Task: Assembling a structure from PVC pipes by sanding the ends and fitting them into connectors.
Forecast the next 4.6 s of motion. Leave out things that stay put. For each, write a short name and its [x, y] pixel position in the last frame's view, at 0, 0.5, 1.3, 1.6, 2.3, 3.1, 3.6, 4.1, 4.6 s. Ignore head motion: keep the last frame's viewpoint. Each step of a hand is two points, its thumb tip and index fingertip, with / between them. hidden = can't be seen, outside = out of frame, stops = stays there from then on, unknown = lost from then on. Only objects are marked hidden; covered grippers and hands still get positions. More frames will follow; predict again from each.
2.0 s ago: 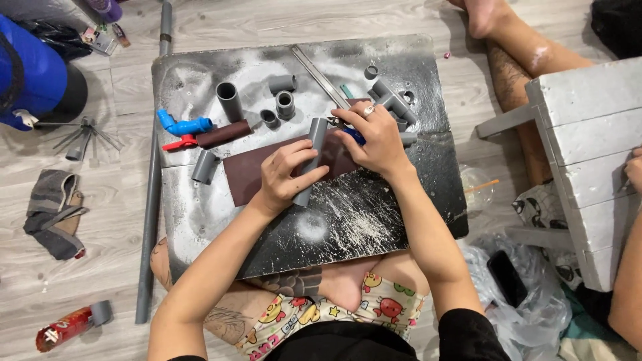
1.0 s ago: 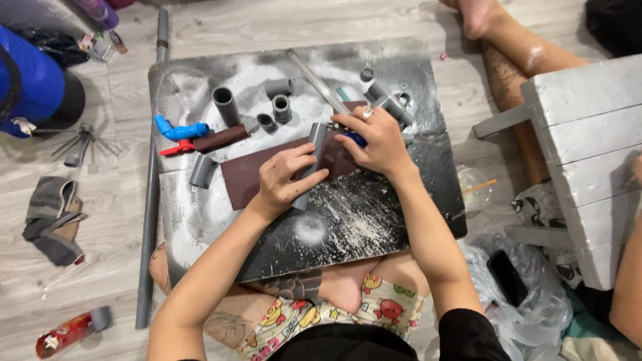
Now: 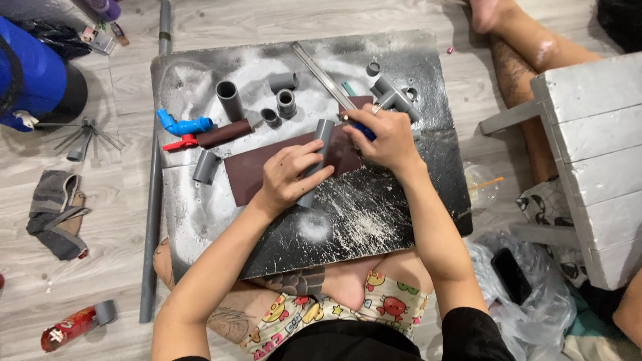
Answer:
gray PVC pipe piece: [315, 162] [315, 163] [320, 157] [301, 148] [310, 148] [305, 136] [308, 134] [287, 148] [288, 144]
blue-handled cutters: [361, 127] [360, 131] [367, 127] [357, 132] [362, 136] [358, 133] [367, 133] [361, 142] [347, 152]
left hand: [324, 168]/[334, 169] [331, 164]/[332, 170] [330, 165]/[334, 161] [311, 151]/[311, 138] [311, 159]/[305, 126] [307, 144]/[304, 119] [310, 144]/[305, 117] [312, 148]/[290, 123] [322, 145]/[311, 125]
right hand: [346, 128]/[346, 115] [346, 129]/[347, 116] [349, 126]/[352, 111] [339, 130]/[338, 111] [346, 133]/[341, 102] [344, 132]/[339, 112] [353, 128]/[353, 112] [346, 140]/[348, 118] [336, 153]/[335, 130]

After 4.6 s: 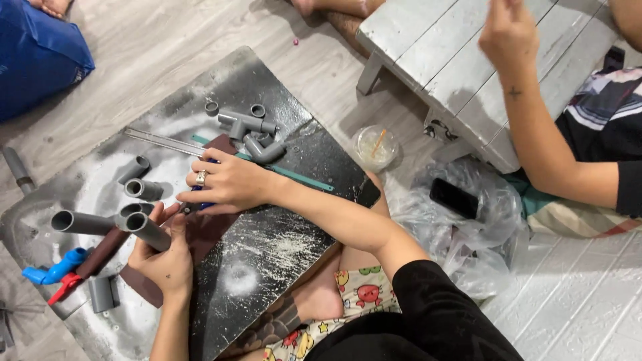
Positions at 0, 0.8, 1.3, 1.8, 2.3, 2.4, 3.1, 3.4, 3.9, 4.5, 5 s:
gray PVC pipe piece: [149, 232] [138, 227] [131, 236] [144, 228] [148, 237] [148, 245] [144, 226] [150, 217] [156, 219] [155, 219] [159, 216]
blue-handled cutters: [202, 205] [199, 202] [210, 187] [216, 194] [213, 188] [212, 190] [210, 196] [214, 202] [226, 189] stops
left hand: [184, 209]/[161, 200] [176, 209]/[160, 206] [158, 211]/[143, 209] [158, 207]/[144, 207] [164, 212]/[154, 210] [165, 216]/[151, 213] [167, 220]/[150, 212] [163, 214]/[147, 206] [167, 218]/[142, 199] [171, 220]/[148, 201] [174, 215]/[153, 197]
right hand: [193, 212]/[179, 194] [189, 206]/[179, 192] [201, 193]/[194, 175] [210, 200]/[199, 183] [203, 194]/[196, 178] [201, 196]/[195, 178] [199, 205]/[193, 187] [202, 210]/[197, 192] [171, 148]/[161, 111] [165, 95]/[107, 49] [163, 113]/[210, 105]

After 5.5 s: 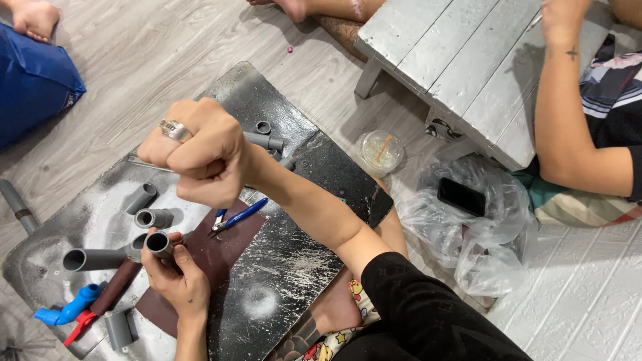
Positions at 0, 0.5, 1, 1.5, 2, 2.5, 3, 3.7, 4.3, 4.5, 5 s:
gray PVC pipe piece: [162, 249] [161, 248] [163, 247] [163, 245] [160, 238] [158, 238] [156, 238] [149, 246] [143, 259] [141, 267] [129, 261]
blue-handled cutters: [231, 216] [231, 216] [231, 216] [231, 216] [231, 216] [231, 216] [231, 216] [219, 211] [202, 202] [187, 209] [191, 211]
left hand: [177, 245]/[154, 229] [175, 242]/[153, 226] [173, 241]/[150, 225] [173, 241]/[151, 223] [175, 237]/[149, 222] [164, 244]/[147, 226] [170, 240]/[144, 231] [166, 244]/[144, 240] [179, 238]/[151, 240] [166, 243]/[138, 246] [145, 253]/[133, 240]
right hand: [183, 177]/[224, 156] [179, 172]/[214, 145] [155, 167]/[206, 162] [128, 200]/[188, 194] [118, 241]/[175, 220] [102, 298]/[147, 275] [151, 229]/[190, 219] [227, 216]/[199, 208] [201, 211]/[182, 193] [181, 219]/[164, 202] [178, 223]/[169, 203]

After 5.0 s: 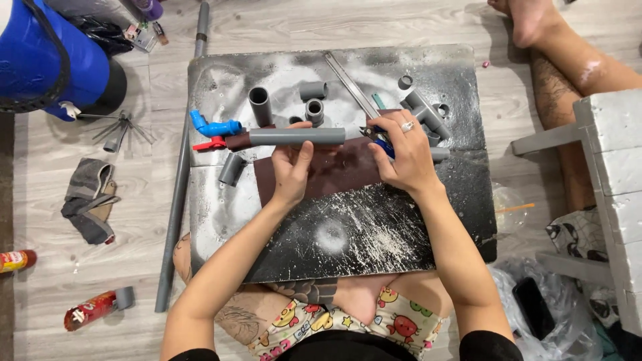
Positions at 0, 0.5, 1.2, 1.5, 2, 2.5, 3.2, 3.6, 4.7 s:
gray PVC pipe piece: [297, 136] [304, 141] [304, 150] [304, 151] [294, 143] [357, 140] [338, 164] [334, 176] [333, 178]
blue-handled cutters: [380, 141] [377, 146] [370, 144] [369, 143] [363, 148] [382, 146] stops
left hand: [312, 141]/[310, 124] [317, 146]/[318, 127] [333, 151]/[320, 127] [331, 150]/[319, 129] [314, 140]/[299, 120] [348, 165]/[330, 127] [317, 200]/[317, 163] [321, 200]/[318, 139] [329, 195]/[336, 143]
right hand: [367, 142]/[368, 121] [363, 148]/[362, 125] [355, 143]/[361, 122] [357, 142]/[362, 127] [358, 147]/[360, 132] [339, 157]/[346, 142] [326, 175]/[321, 161] [322, 188]/[319, 179] [338, 187]/[330, 166]

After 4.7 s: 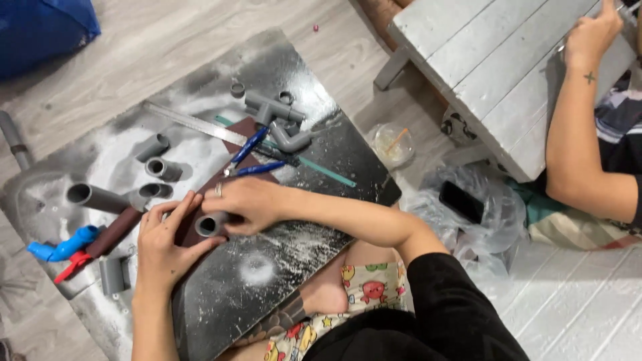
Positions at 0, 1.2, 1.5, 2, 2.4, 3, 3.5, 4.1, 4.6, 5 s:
gray PVC pipe piece: [213, 224] [227, 219] [225, 220] [219, 211] [220, 207] [238, 205] [189, 165] stops
left hand: [221, 240]/[190, 193] [222, 244]/[192, 200] [222, 244]/[193, 200] [223, 244]/[194, 200] [220, 245]/[195, 203] [220, 242]/[197, 202] [163, 200]/[178, 196] [270, 153]/[226, 165] [272, 174]/[225, 167] [262, 160]/[219, 158]
right hand: [227, 225]/[202, 214] [227, 227]/[206, 212] [226, 229]/[204, 216] [220, 222]/[207, 209] [210, 231]/[213, 214] [218, 238]/[197, 197] [207, 127]/[210, 123] [86, 256]/[90, 259] [96, 271]/[108, 279] [144, 224]/[142, 232]

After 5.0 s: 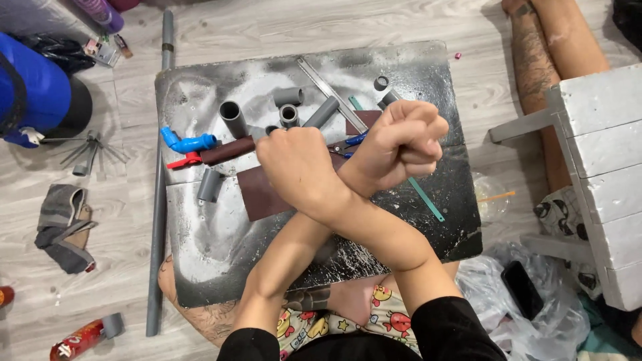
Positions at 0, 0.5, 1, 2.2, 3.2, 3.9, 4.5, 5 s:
gray PVC pipe piece: [319, 117] [319, 117] [319, 117] [319, 117] [319, 117] [304, 116] [321, 120] [356, 121]
left hand: [433, 155]/[392, 134] [448, 135]/[403, 126] [438, 130]/[393, 129] [406, 105]/[373, 115] [420, 153]/[389, 133] [307, 139]/[303, 128] [297, 146]/[286, 137] [303, 158]/[296, 150]
right hand: [277, 153]/[274, 159] [248, 145]/[243, 154] [274, 162]/[264, 170] [270, 161]/[275, 173] [285, 142]/[272, 145] [346, 117]/[357, 139] [330, 140]/[328, 130] [357, 122]/[341, 115]

